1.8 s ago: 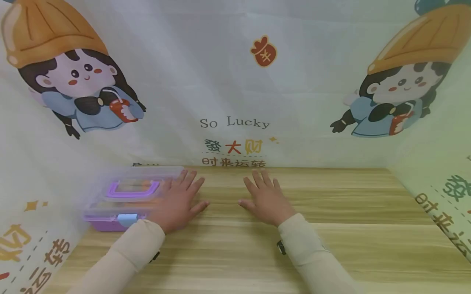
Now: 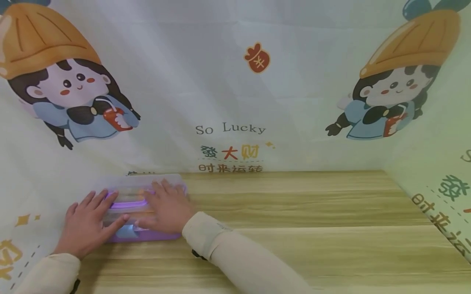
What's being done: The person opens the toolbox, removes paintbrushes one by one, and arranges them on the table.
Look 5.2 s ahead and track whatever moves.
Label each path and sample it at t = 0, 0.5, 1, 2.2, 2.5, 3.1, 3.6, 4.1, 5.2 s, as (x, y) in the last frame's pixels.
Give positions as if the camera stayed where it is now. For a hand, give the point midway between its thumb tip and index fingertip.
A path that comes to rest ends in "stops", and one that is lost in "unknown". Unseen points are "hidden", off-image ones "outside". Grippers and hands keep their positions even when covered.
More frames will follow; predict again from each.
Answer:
purple toolbox with clear lid: (135, 208) (135, 209) (137, 209) (150, 211) (154, 212) (164, 212) (171, 212) (179, 213) (201, 215)
left hand: (126, 201) (126, 201) (128, 201) (143, 204) (148, 204) (157, 205) (164, 205) (173, 207) (195, 208)
right hand: (140, 203) (144, 203) (146, 203) (160, 204) (165, 204) (175, 205) (183, 207) (192, 208) (213, 210)

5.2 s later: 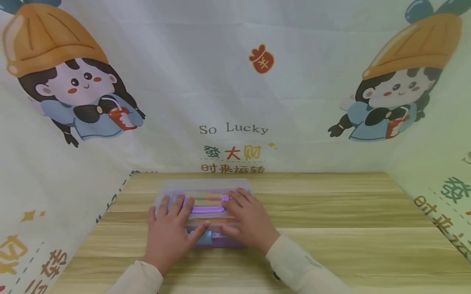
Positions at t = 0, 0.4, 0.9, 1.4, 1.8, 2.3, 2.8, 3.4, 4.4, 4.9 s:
purple toolbox with clear lid: (204, 214) (213, 214) (224, 214) (234, 216) (241, 216) (248, 217) (253, 217) stops
left hand: (198, 206) (207, 207) (217, 208) (229, 210) (235, 210) (243, 211) (246, 213) (243, 224) stops
right hand: (216, 209) (225, 210) (236, 211) (247, 213) (252, 212) (260, 213) (264, 213) (260, 218) (255, 226) (254, 227)

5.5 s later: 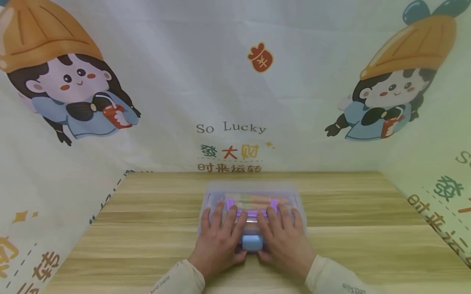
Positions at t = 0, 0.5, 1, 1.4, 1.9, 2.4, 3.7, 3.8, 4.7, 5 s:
purple toolbox with clear lid: (252, 217) (252, 217) (253, 217) (253, 217) (253, 217) (255, 221) (260, 223) stops
right hand: (252, 226) (252, 226) (252, 226) (256, 227) (260, 227) (263, 208) (268, 167) (267, 165) (263, 154) (261, 163)

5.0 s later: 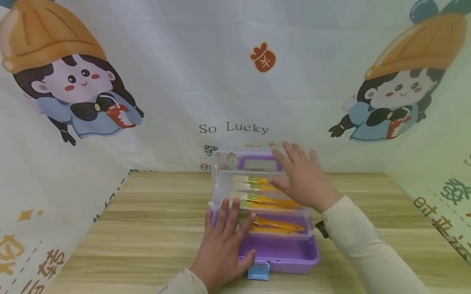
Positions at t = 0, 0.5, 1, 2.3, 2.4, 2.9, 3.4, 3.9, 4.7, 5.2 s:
orange-handled paintbrush: (270, 224) (270, 224) (270, 224) (270, 224) (270, 224) (263, 207) (264, 205) (264, 204) (265, 198) (269, 194)
right hand: (263, 164) (254, 191) (253, 182) (251, 188) (251, 191) (249, 197) (250, 199) (249, 201) (250, 195) (254, 192)

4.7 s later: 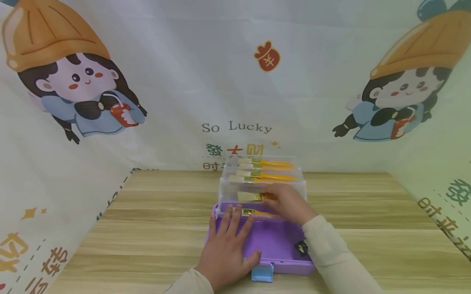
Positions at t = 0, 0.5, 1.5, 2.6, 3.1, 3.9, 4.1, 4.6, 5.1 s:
orange-handled paintbrush: (269, 198) (273, 194) (314, 190) (347, 197) (347, 200) (347, 203) stops
right hand: (253, 195) (257, 192) (297, 187) (329, 194) (327, 196) (326, 195) (318, 186) (280, 189) (253, 199)

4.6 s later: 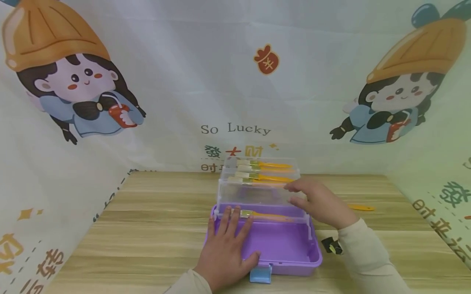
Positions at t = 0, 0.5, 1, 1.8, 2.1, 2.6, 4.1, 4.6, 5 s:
orange-handled paintbrush: (262, 216) (262, 216) (262, 215) (261, 211) (261, 210) (261, 208) (285, 189) (323, 189) (342, 199)
right hand: (278, 190) (251, 200) (244, 204) (244, 204) (244, 206) (246, 205) (269, 188) (304, 187) (322, 196)

